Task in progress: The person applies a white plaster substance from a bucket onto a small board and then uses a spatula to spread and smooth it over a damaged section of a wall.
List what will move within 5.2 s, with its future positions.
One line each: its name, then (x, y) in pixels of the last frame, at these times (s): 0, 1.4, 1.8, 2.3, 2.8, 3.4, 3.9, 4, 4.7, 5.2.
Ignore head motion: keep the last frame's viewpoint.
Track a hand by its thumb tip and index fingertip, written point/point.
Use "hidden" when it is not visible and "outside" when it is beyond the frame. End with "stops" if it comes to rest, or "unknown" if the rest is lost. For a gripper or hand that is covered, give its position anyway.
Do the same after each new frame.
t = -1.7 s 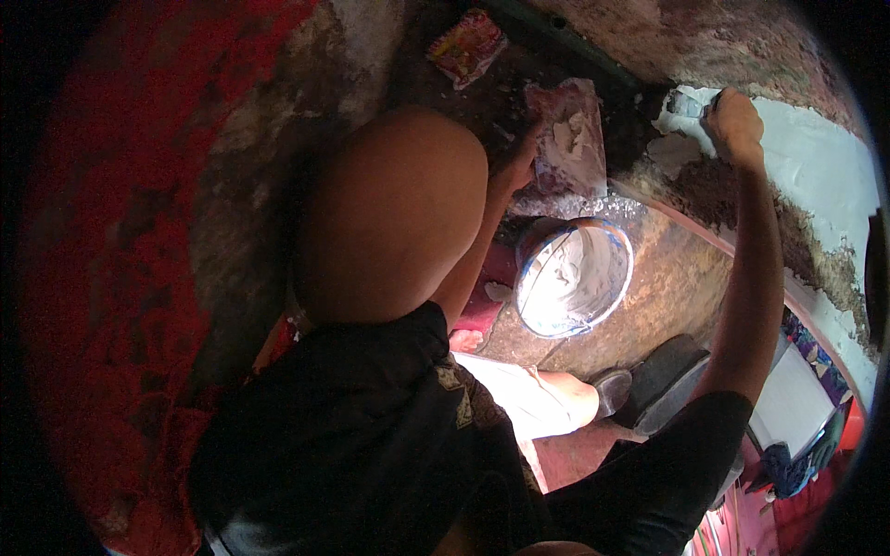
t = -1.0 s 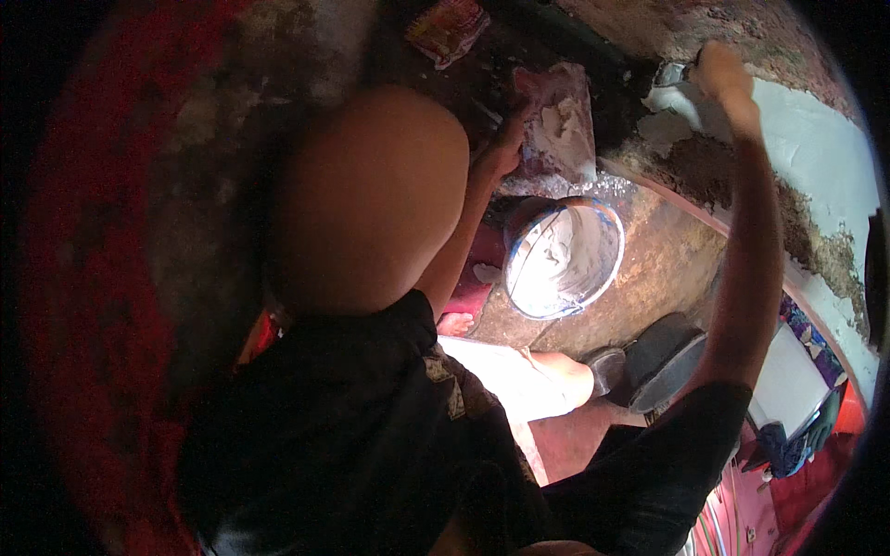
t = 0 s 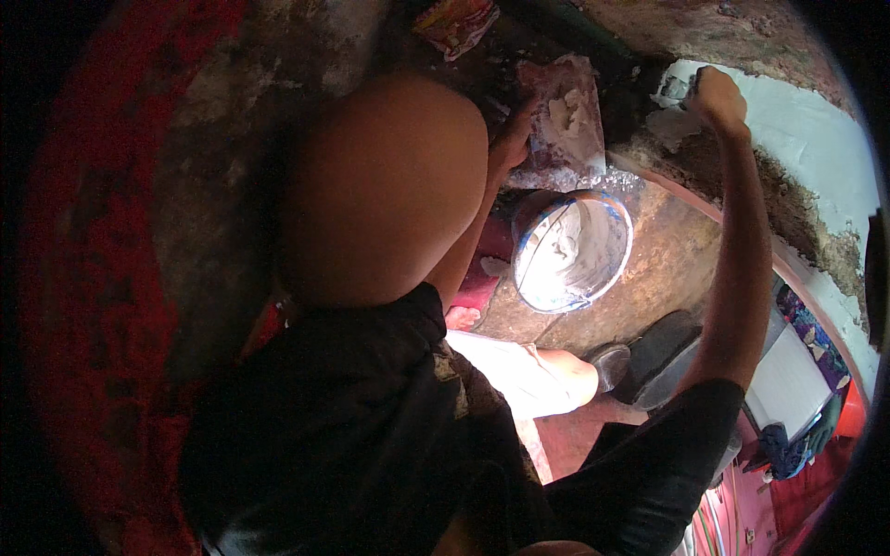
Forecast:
green-handled putty knife: (686, 92) (705, 79) (707, 78) (752, 90) (693, 82) (691, 92) (689, 88) (674, 96) (681, 88) (679, 88)
right hand: (698, 90)/(709, 84) (735, 87)/(730, 70) (724, 92)/(727, 80) (774, 98)/(775, 81) (715, 87)/(717, 74) (708, 99)/(709, 94) (684, 112)/(682, 94) (667, 115)/(669, 100) (665, 114)/(676, 93) (654, 116)/(672, 92)

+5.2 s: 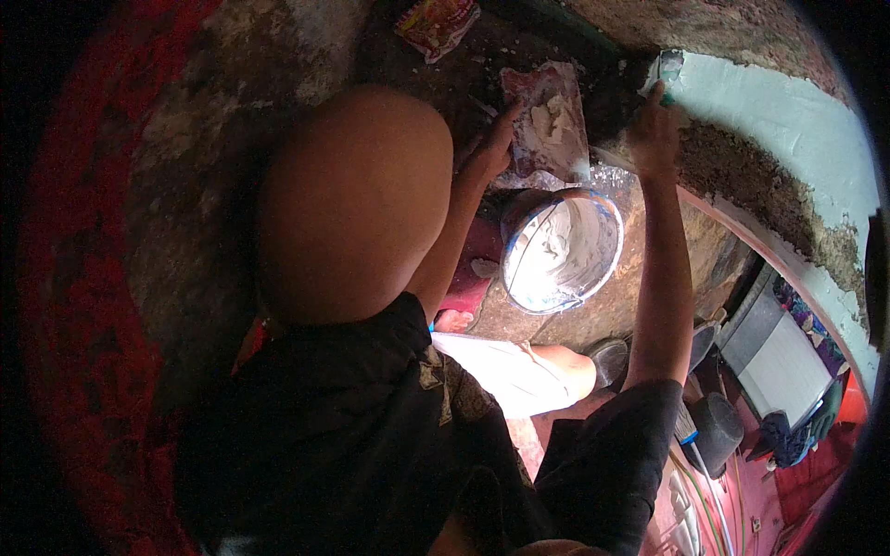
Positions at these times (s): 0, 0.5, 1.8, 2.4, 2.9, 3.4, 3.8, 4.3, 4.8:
green-handled putty knife: (667, 79) (665, 80) (667, 89) (661, 113) (665, 100) (679, 99) (662, 150) (674, 87) (660, 169)
right hand: (642, 109)/(660, 84) (635, 111)/(659, 86) (639, 110)/(660, 93) (634, 141)/(659, 124) (640, 128)/(662, 110) (652, 124)/(672, 109) (633, 181)/(659, 157) (650, 110)/(669, 93) (631, 203)/(658, 176)

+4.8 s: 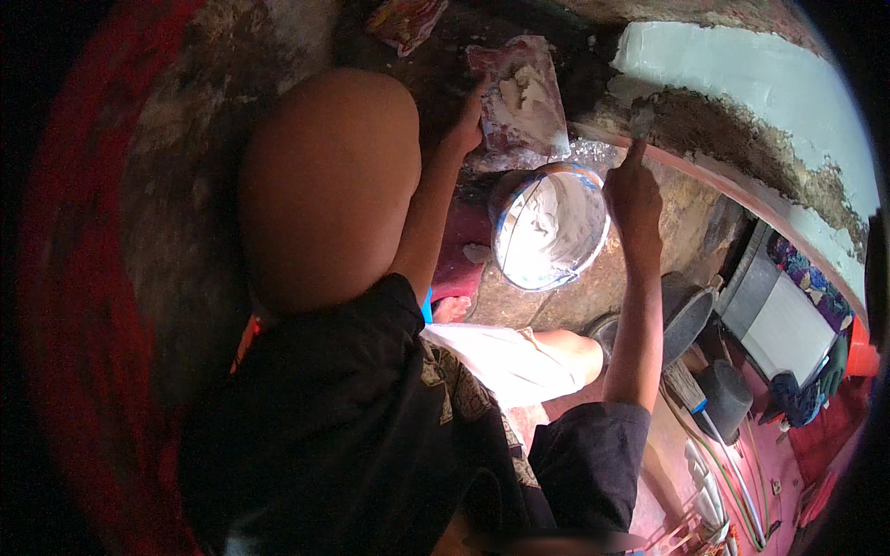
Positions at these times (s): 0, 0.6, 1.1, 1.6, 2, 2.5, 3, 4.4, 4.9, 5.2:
green-handled putty knife: (640, 133) (569, 268) (556, 300) (567, 298) (582, 320) (586, 309) (593, 303) (583, 102) (603, 63) (612, 61)
plaster-smeared reddish board: (520, 97) (543, 103) (566, 172) (570, 241) (579, 230) (540, 256) (549, 225) (498, 95) stops
left hand: (483, 77)/(497, 84) (519, 74)/(528, 82) (562, 135)/(566, 146) (592, 215)/(584, 206) (596, 197)/(583, 182) (581, 230)/(570, 226) (573, 180)/(566, 194) (451, 77)/(472, 80) stops
right hand: (615, 170)/(639, 141) (574, 294)/(564, 290) (563, 316)/(561, 315) (571, 314)/(568, 311) (581, 339)/(578, 338) (593, 327)/(594, 324) (594, 331)/(603, 320) (589, 112)/(575, 112) (606, 67)/(599, 67) (615, 56)/(610, 59)

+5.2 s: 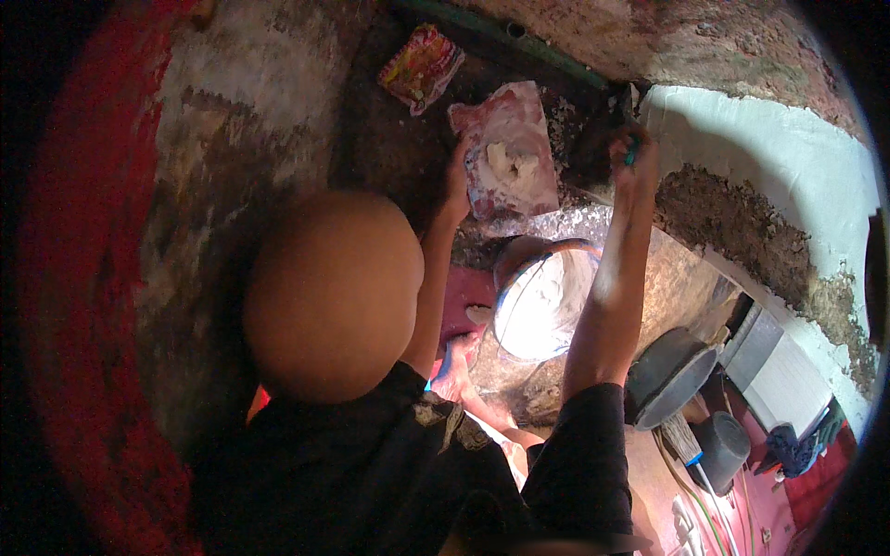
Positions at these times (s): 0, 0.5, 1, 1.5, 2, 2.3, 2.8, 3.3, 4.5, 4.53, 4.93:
green-handled putty knife: (631, 128) (629, 114) (630, 103) (640, 101) (685, 125) (642, 118) (665, 109) (685, 104) (665, 101) (662, 101) (631, 98)
plaster-smeared reddish board: (508, 154) (512, 153) (515, 174) (510, 165) (517, 158) (516, 167) (514, 157) (513, 156) (514, 165) (514, 166) (522, 164)
left hand: (461, 138)/(481, 138) (464, 135)/(483, 133) (477, 147)/(500, 146) (462, 140)/(485, 135) (464, 145)/(478, 140) (473, 144)/(484, 140) (464, 147)/(462, 143) (473, 144)/(482, 141) (474, 145)/(495, 146) (474, 146)/(496, 146) (473, 146)/(478, 146)
right hand: (634, 121)/(629, 126) (620, 142)/(638, 129) (612, 119)/(619, 115) (651, 116)/(648, 114) (690, 118)/(694, 124) (646, 119)/(655, 120) (673, 106)/(679, 99) (704, 101)/(710, 98) (675, 93)/(687, 94) (674, 93)/(686, 94) (632, 85)/(650, 78)

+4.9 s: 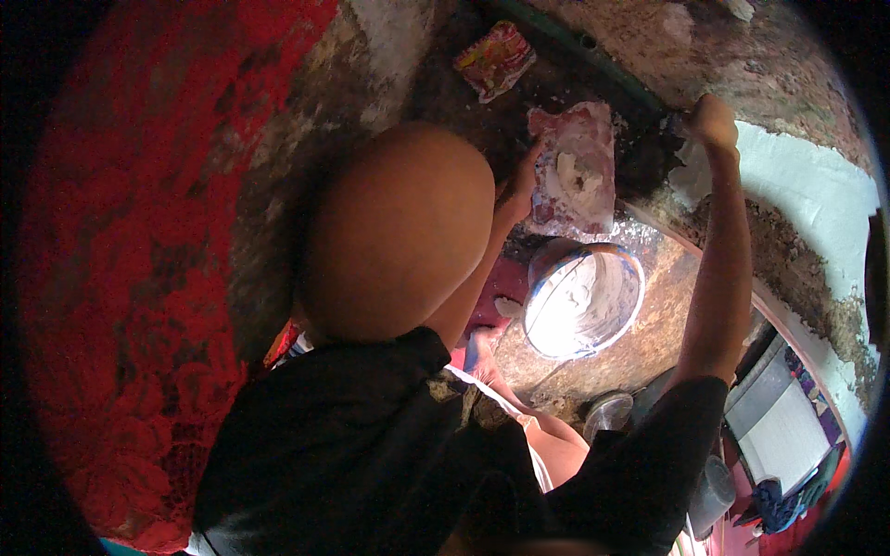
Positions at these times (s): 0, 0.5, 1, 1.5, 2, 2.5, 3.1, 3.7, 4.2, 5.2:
green-handled putty knife: (681, 125) (691, 125) (688, 125) (696, 132) (728, 135) (709, 138) (694, 135) (759, 154) (706, 372) (621, 392)
plaster-smeared reddish board: (573, 170) (575, 172) hidden hidden hidden (571, 169) (572, 173) (576, 169) (637, 234) (642, 316)
right hand: (684, 113)/(700, 109) (689, 119)/(706, 117) (689, 118)/(708, 117) (702, 128)/(713, 121) (736, 124)/(752, 122) (719, 129)/(730, 128) (703, 131)/(710, 129) (771, 145)/(788, 149) (716, 405)/(705, 393) (620, 410)/(613, 411)

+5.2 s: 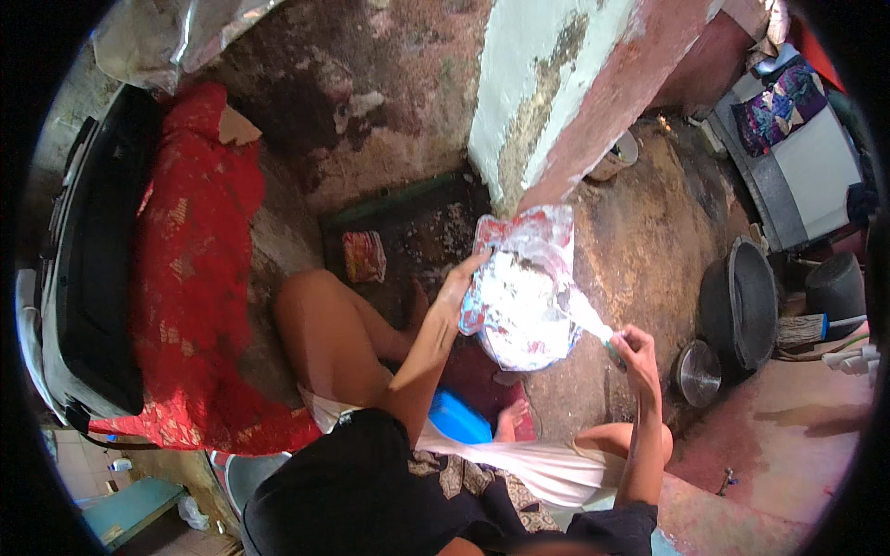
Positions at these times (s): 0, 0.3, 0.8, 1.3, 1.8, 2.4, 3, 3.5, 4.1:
green-handled putty knife: (598, 328) (603, 335) (604, 347) (596, 332) (581, 353) (589, 345) (552, 324) (538, 330) (536, 298)
plaster-smeared reddish board: (521, 271) (517, 272) (517, 259) (529, 294) (520, 293) (523, 294) (511, 297) (504, 295) (492, 291)
left hand: (487, 250)/(511, 254) (483, 252)/(503, 258) (481, 251)/(500, 251) (502, 273)/(517, 275) (493, 262)/(512, 270) (500, 266)/(516, 274) (490, 263)/(511, 277) (479, 262)/(499, 271) (478, 261)/(498, 272)
right hand: (612, 338)/(614, 346) (617, 352)/(617, 361) (619, 372)/(625, 360) (609, 349)/(618, 335) (594, 369)/(599, 359) (603, 369)/(613, 351) (580, 345)/(571, 325) (563, 344)/(555, 327) (556, 296)/(555, 283)

